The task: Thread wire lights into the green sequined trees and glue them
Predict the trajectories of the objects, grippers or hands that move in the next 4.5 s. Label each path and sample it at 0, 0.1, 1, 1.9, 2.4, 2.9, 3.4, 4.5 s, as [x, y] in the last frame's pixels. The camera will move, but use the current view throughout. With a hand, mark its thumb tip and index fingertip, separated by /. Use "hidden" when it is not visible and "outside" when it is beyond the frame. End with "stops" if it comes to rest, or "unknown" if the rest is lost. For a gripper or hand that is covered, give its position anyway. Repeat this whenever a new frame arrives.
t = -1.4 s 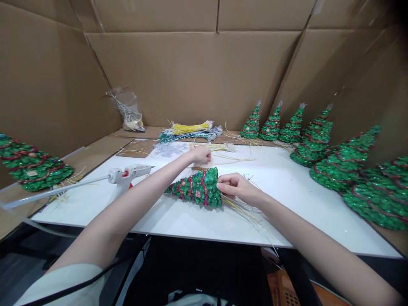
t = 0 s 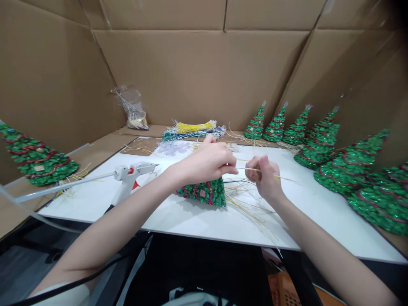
yellow and white wire light: [241, 167] [229, 161] [152, 175] [139, 206] stops
left hand: [239, 172]/[226, 175] [235, 162]/[225, 169] [201, 165]/[203, 168] [199, 192]/[203, 193] [196, 190]/[199, 193] [197, 190]/[201, 192] [197, 192]/[201, 194] [195, 191]/[198, 194]
right hand: [261, 157]/[249, 176] [257, 162]/[242, 178] [217, 177]/[229, 191] [223, 215]/[231, 208] [229, 207]/[226, 199] [229, 209]/[222, 193] [224, 204]/[219, 200] [231, 203]/[227, 203]

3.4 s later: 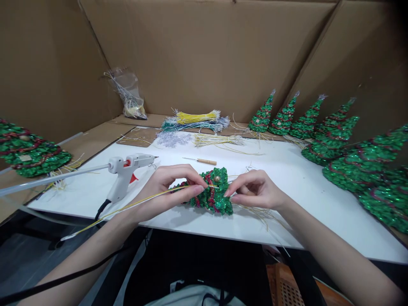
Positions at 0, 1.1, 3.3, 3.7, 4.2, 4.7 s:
yellow and white wire light: [135, 205] [132, 205] [134, 204] [133, 202] [148, 229] [162, 238]
left hand: [201, 188]/[206, 191] [200, 187]/[202, 191] [205, 185]/[208, 189] [205, 185]/[208, 190] [206, 181]/[217, 181] [208, 182]/[210, 183]
right hand: [231, 202]/[225, 197] [238, 201]/[234, 200] unknown

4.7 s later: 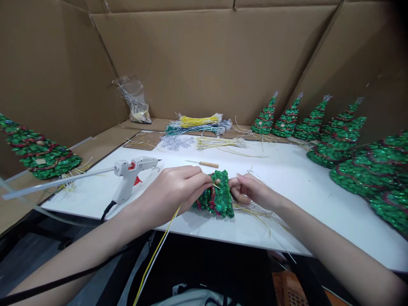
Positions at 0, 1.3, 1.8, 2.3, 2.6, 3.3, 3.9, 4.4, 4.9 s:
yellow and white wire light: [163, 240] [165, 248] [157, 238] [141, 227] [143, 220] [157, 197] [175, 180] [189, 182] [196, 181]
left hand: [208, 185]/[211, 186] [216, 189]/[214, 191] [215, 191]/[219, 193] [208, 191]/[219, 184] [211, 192]/[224, 183] [213, 187]/[221, 184] [213, 181]/[215, 182] [219, 187]/[223, 185] [215, 185]/[212, 184]
right hand: [233, 176]/[232, 200] [228, 192]/[234, 202] stops

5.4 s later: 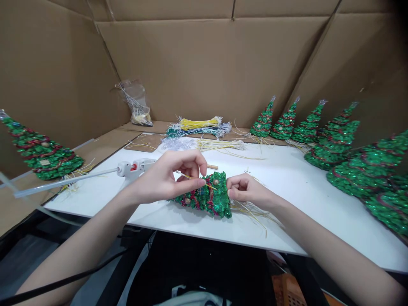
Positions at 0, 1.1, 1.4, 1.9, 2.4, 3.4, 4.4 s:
green sequined tree with red garland: [207, 196] [207, 195] [208, 197] [209, 197] [211, 197] [214, 193] [218, 194]
yellow and white wire light: [205, 184] [209, 186] [239, 205] [242, 207] [244, 209] [244, 217] [247, 218]
left hand: [208, 182]/[203, 179] [201, 184]/[199, 188] [208, 186]/[207, 190] [202, 181]/[205, 190] [203, 181]/[209, 192] [212, 183]/[207, 186] [211, 186]/[203, 188]

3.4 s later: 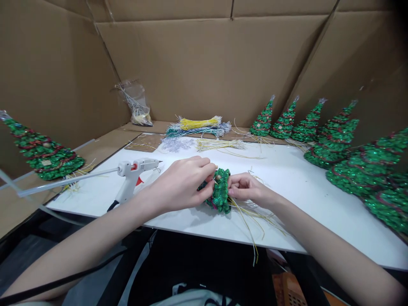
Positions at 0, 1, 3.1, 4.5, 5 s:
green sequined tree with red garland: [213, 192] [217, 193] [205, 189] stops
white hot glue gun: [135, 171] [135, 171] [139, 172] hidden [174, 213]
left hand: [211, 182]/[206, 185] [210, 186]/[202, 187] [147, 180]/[146, 179] unknown

